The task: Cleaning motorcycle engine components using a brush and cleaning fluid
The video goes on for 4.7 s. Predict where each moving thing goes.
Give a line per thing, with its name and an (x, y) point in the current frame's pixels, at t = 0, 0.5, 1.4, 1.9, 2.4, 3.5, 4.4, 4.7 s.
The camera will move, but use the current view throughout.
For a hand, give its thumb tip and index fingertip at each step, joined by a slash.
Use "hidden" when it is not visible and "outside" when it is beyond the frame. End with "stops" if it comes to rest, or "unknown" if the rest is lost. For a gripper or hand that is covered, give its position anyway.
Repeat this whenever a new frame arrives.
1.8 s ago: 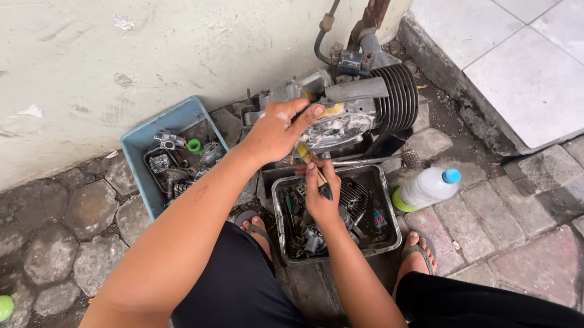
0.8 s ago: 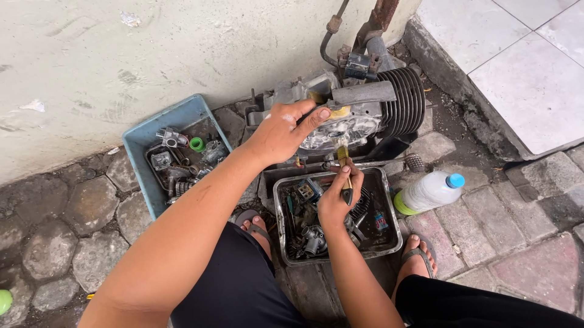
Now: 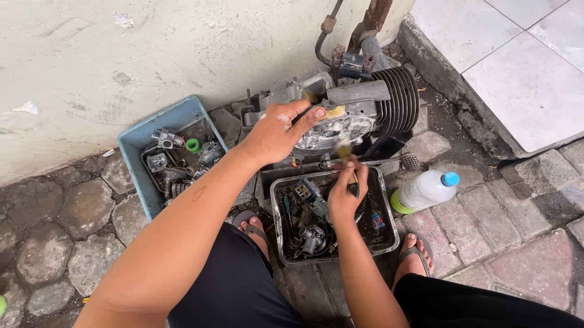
small wooden paintbrush with black handle tip: (349, 166) (358, 162) (357, 165) (339, 165) (317, 166) (330, 160) (342, 165) (366, 161)
right hand: (351, 164)/(345, 163) (361, 164)/(355, 160) (363, 164)/(358, 157) (340, 158)/(331, 152) (317, 162)/(309, 156) (331, 156)/(320, 149) (344, 160)/(336, 155) (373, 159)/(368, 145)

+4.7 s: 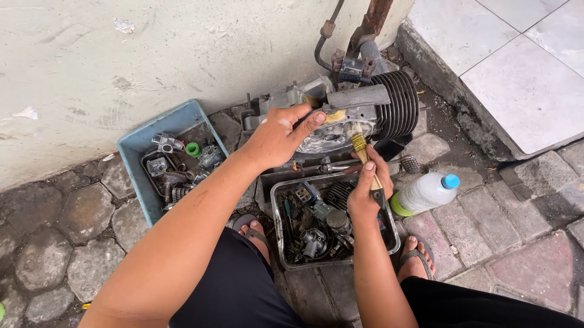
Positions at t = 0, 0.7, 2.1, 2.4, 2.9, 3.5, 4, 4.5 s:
small wooden paintbrush with black handle tip: (367, 164) (362, 168) (319, 170) (326, 168) (347, 164) (327, 168) (312, 170) (334, 164)
right hand: (374, 162)/(368, 148) (368, 170)/(363, 159) (319, 168)/(312, 161) (325, 168)/(317, 162) (350, 157)/(337, 157) (330, 164)/(319, 161) (309, 165)/(303, 166) (329, 163)/(326, 164)

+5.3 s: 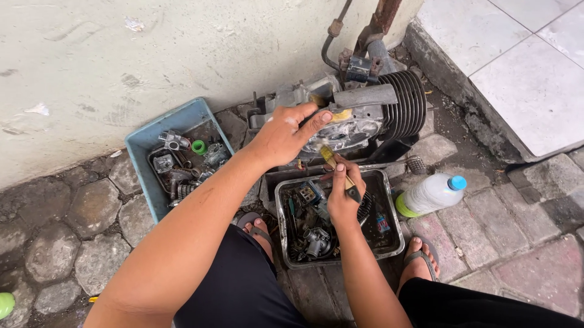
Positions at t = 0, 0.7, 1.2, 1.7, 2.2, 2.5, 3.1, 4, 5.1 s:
small wooden paintbrush with black handle tip: (338, 169) (355, 165) (367, 169) (366, 169) (375, 164) (362, 168) (368, 173) (366, 171) (350, 168)
right hand: (341, 165)/(333, 160) (355, 166)/(351, 162) (376, 164)/(365, 165) (371, 168)/(365, 161) (377, 160)/(367, 156) (366, 163)/(358, 156) (368, 172)/(363, 163) (370, 170)/(364, 162) (350, 161)/(342, 164)

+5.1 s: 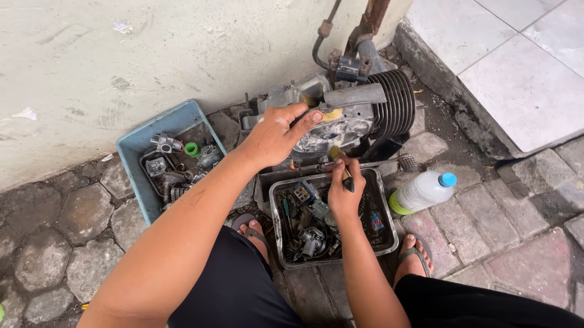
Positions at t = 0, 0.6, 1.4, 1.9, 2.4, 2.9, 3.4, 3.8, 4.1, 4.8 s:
small wooden paintbrush with black handle tip: (342, 167) (362, 163) (364, 167) (352, 161) (341, 164) (335, 169) (330, 170) (319, 174) (337, 172) (348, 164)
right hand: (342, 159)/(334, 162) (367, 154)/(358, 155) (366, 163)/(361, 154) (350, 156)/(348, 148) (340, 165)/(337, 156) (336, 166)/(327, 162) (330, 168)/(324, 159) (317, 171)/(310, 167) (336, 169)/(332, 163) (350, 160)/(343, 159)

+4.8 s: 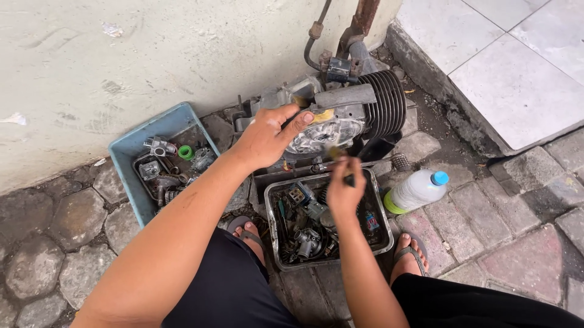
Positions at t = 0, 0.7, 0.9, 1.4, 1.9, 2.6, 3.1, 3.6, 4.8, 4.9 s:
small wooden paintbrush with black handle tip: (341, 164) (325, 162) (320, 168) (313, 166) (309, 168) (327, 170) (336, 169) (314, 178) (342, 173) (346, 162)
left hand: (308, 107)/(296, 131) (308, 112)/(302, 131) (307, 113)/(299, 133) (305, 112)/(295, 134) (307, 112)/(295, 135) (307, 110)/(295, 134) (309, 112)/(295, 136) (307, 111)/(296, 134) (288, 120)/(295, 133) (286, 122)/(292, 135)
right hand: (343, 161)/(336, 159) (328, 155)/(318, 148) (318, 162)/(309, 159) (311, 167)/(310, 162) (305, 163)/(302, 168) (330, 164)/(324, 170) (335, 167)/(333, 169) (318, 174)/(308, 174) (338, 183)/(343, 179) (352, 178)/(352, 171)

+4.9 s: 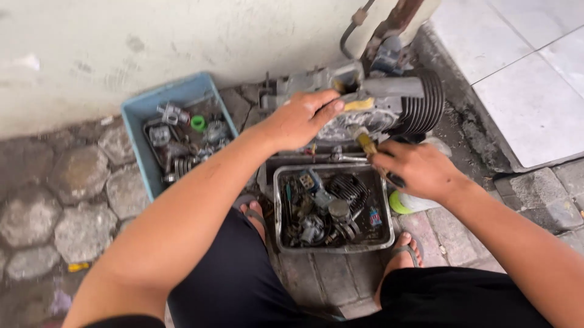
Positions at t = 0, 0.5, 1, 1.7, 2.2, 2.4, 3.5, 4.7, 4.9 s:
small wooden paintbrush with black handle tip: (376, 155) (370, 156) (392, 157) (370, 168) (373, 159) (388, 150) (373, 151) stops
right hand: (380, 171)/(380, 164) (368, 183)/(378, 177) (387, 168)/(396, 164) (371, 177)/(376, 175) (371, 161)/(377, 159) (379, 159)/(386, 156) (370, 158)/(376, 156) (371, 161)/(373, 162) (370, 163)/(374, 162)

